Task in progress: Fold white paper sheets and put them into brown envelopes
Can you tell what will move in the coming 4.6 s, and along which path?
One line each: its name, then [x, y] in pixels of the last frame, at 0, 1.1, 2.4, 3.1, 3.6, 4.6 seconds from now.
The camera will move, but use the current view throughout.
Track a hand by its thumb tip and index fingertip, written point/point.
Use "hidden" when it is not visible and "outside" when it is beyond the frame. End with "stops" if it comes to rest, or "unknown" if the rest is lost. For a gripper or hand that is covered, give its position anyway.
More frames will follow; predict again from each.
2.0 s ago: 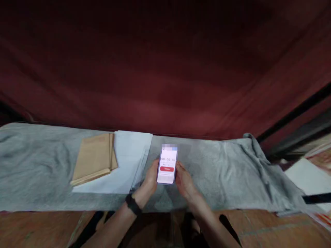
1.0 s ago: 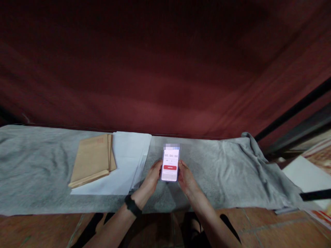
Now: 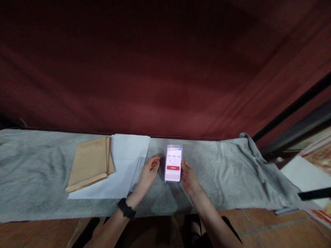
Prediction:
smartphone in purple case: [173, 165] [186, 161] hidden [232, 171] stops
left hand: [160, 162]/[161, 159] [141, 164]/[139, 159] [142, 162]/[139, 160] [133, 164]/[129, 161] [131, 170]/[133, 166] [134, 168]/[137, 168]
right hand: [180, 161]/[177, 162] [192, 159]/[189, 159] unknown

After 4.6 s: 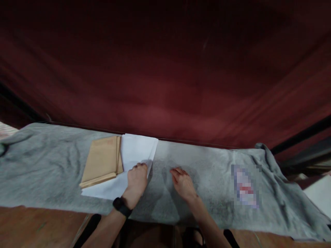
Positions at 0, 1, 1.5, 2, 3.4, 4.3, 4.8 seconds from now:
white paper sheet: [134, 165] [176, 180] stops
left hand: [142, 170]/[144, 170] [177, 176]/[177, 171] [168, 173]/[166, 164] [179, 178]/[176, 166] [183, 199]/[180, 181] unknown
right hand: [175, 176]/[169, 174] [187, 170]/[185, 169] [195, 173]/[192, 163] [195, 172]/[196, 160] [188, 176]/[190, 166] [178, 182]/[178, 170] [196, 171]/[195, 167]

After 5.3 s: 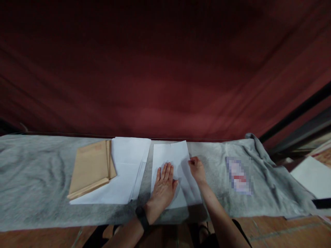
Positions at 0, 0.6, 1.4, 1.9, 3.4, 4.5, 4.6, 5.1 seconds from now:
left hand: [175, 180]/[174, 166] [176, 189]/[175, 173] [171, 189]/[176, 174] [169, 186]/[165, 170] [164, 183]/[161, 168] [167, 183]/[165, 169] [166, 182]/[164, 169] [171, 183]/[170, 170]
right hand: [191, 162]/[189, 161] [192, 162]/[189, 161] [168, 182]/[169, 170] [179, 183]/[182, 169] [181, 185]/[186, 170] [181, 185]/[184, 171] [181, 185]/[184, 171] [180, 185]/[181, 172]

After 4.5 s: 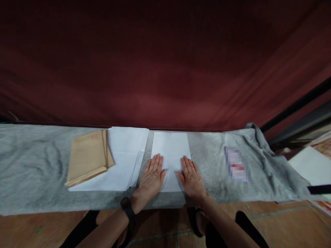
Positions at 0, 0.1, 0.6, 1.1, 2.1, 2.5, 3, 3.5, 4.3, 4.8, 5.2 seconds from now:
left hand: [165, 171]/[163, 158] [164, 171]/[162, 158] [169, 172]/[168, 159] [163, 167]/[160, 156] [164, 144]/[164, 136] [160, 143]/[156, 135] [170, 158]/[173, 146] [166, 158]/[163, 148] [182, 181]/[183, 164] [198, 192]/[202, 184] [189, 187]/[197, 180]
right hand: [179, 173]/[182, 160] [179, 173]/[182, 160] [178, 174]/[179, 161] [183, 172]/[186, 160] [170, 142]/[171, 136] [177, 142]/[181, 135] [170, 151]/[171, 143] [178, 159]/[182, 148] [175, 173]/[174, 160] [176, 170]/[176, 158] [176, 170]/[176, 157]

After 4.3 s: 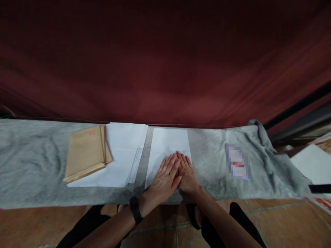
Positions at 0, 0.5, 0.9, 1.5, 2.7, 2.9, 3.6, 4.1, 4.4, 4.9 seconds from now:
left hand: [180, 179]/[182, 162] [197, 190]/[202, 182] [188, 184]/[196, 178] [201, 211]/[207, 211] [164, 162]/[161, 150] [168, 154]/[167, 143] [167, 140]/[168, 133] [163, 138]/[161, 132] [165, 143]/[164, 134] [168, 158]/[169, 148]
right hand: [175, 170]/[174, 157] [175, 167]/[176, 155] [175, 167]/[175, 154] [174, 167]/[175, 155] [188, 160]/[191, 150] [183, 154]/[184, 145] [171, 138]/[171, 133] [180, 137]/[185, 132] [174, 143]/[177, 136] [173, 159]/[175, 149]

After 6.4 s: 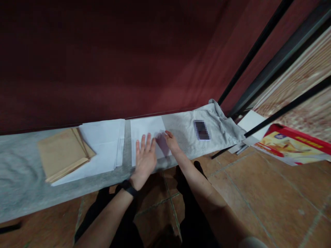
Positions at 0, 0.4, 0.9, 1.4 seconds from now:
left hand: [155, 153]/[160, 140] [150, 146]/[149, 137] [146, 150]/[141, 142] [151, 151]/[149, 142]

